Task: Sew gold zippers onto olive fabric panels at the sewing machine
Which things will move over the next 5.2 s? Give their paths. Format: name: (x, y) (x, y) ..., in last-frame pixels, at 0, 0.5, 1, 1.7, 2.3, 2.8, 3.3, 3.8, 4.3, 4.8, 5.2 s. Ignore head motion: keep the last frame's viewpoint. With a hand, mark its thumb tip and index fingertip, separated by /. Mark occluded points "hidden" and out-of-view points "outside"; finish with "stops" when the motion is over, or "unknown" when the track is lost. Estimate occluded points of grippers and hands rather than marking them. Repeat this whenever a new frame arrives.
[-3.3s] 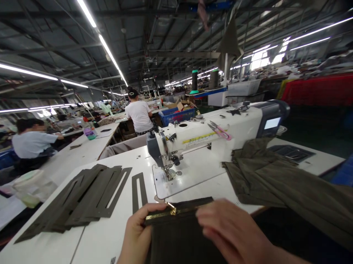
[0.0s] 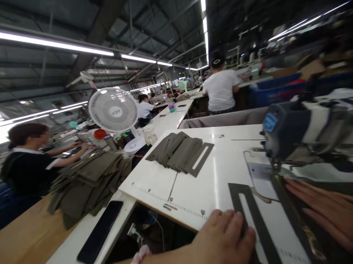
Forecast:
olive slotted rectangular strip: (255, 227) (275, 202) (339, 202) (330, 184) (339, 183) (343, 196) (332, 195) (330, 180) (332, 181) (332, 186) (330, 188)
left hand: (247, 256)/(253, 229) (237, 187)/(254, 183) (277, 193)/(287, 190) (268, 185)/(276, 188) unknown

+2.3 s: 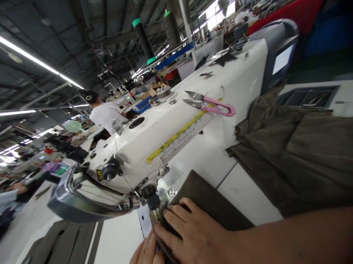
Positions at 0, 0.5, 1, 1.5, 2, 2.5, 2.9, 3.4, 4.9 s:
olive fabric panel with gold zipper: (212, 205) (211, 221) (205, 212) (197, 196) (199, 197) (200, 199) (201, 197) (191, 190) (184, 191)
olive slotted rectangular strip: (168, 246) outside outside (178, 250) (179, 250) (183, 255) (180, 251) (173, 237) (163, 212)
right hand: (163, 250)/(155, 226) outside/(156, 244) (187, 245)/(159, 230) (184, 232)/(157, 221) (183, 235)/(159, 220) (185, 233)/(159, 220) (180, 235)/(157, 219) (175, 229)/(155, 218) (177, 247)/(177, 251)

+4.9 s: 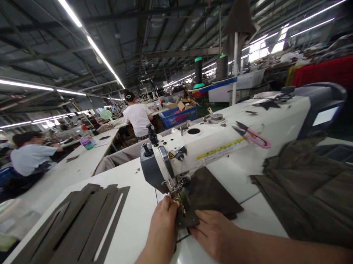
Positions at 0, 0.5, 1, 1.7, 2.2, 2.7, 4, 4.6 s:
olive fabric panel with gold zipper: (205, 194) (205, 188) (206, 185) (210, 186) (210, 184) (212, 190) (203, 186) (203, 185)
left hand: (172, 214)/(181, 207) (177, 223)/(185, 215) (176, 220)/(176, 231) (194, 234)/(195, 238) (195, 236)/(196, 232) (193, 237)/(194, 240) (178, 216)/(185, 216) (177, 214)/(183, 213)
right hand: (192, 234)/(190, 238) (187, 215)/(185, 217) (188, 200)/(188, 206) (186, 197)/(187, 197) (188, 190)/(187, 192) unknown

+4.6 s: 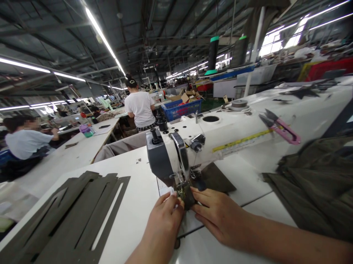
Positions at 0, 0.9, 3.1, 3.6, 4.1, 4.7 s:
olive fabric panel with gold zipper: (211, 180) (210, 175) (216, 227) (218, 210) (234, 221) (227, 219)
olive slotted rectangular strip: (185, 192) (183, 191) (196, 193) (216, 198) (213, 191) (215, 186)
left hand: (181, 208)/(187, 207) (181, 201)/(184, 203) (170, 210)/(184, 226) (240, 261)/(253, 242) (185, 214)/(192, 210) (180, 202)/(185, 200)
right hand: (197, 211)/(189, 213) (188, 199)/(183, 195) unknown

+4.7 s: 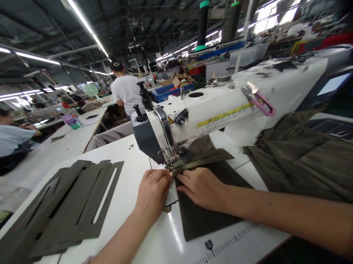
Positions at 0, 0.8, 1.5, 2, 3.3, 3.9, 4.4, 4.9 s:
olive fabric panel with gold zipper: (210, 187) (210, 186) (207, 184) (204, 187) (206, 198) (219, 200) (219, 197) (219, 203)
olive slotted rectangular strip: (201, 161) (203, 157) (200, 156) (194, 164) (210, 174) (186, 212) (187, 212) (190, 212)
left hand: (170, 178)/(174, 176) (172, 176)/(174, 177) (168, 174)/(171, 179) (165, 180)/(172, 180) (170, 172)/(169, 177) (175, 200)/(184, 190) (176, 194)/(183, 185) (172, 196)/(180, 186)
right hand: (179, 188)/(178, 182) (179, 178)/(174, 171) (179, 175)/(172, 171) (207, 174)/(195, 166) (149, 239)/(149, 214) unknown

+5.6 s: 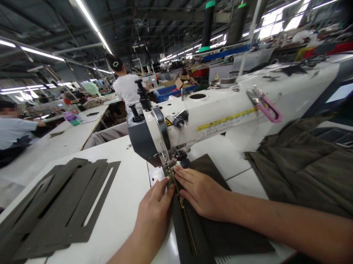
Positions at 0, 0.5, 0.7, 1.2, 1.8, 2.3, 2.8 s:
olive fabric panel with gold zipper: (221, 216) (221, 215) (220, 217) (218, 210) (211, 197) (212, 196) (204, 182)
olive slotted rectangular strip: (186, 220) (189, 223) (189, 222) (188, 215) (182, 213) (181, 209) (177, 195)
left hand: (168, 195)/(174, 186) (172, 196)/(178, 188) (172, 197)/(178, 189) (173, 190)/(177, 184) (167, 195)/(176, 186) (169, 198)/(179, 192) (167, 187)/(174, 182)
right hand: (181, 191)/(173, 176) (180, 190)/(173, 175) (179, 191)/(173, 175) (179, 184)/(173, 173) outside/(182, 229) (198, 242)/(182, 231) (189, 220)/(177, 209)

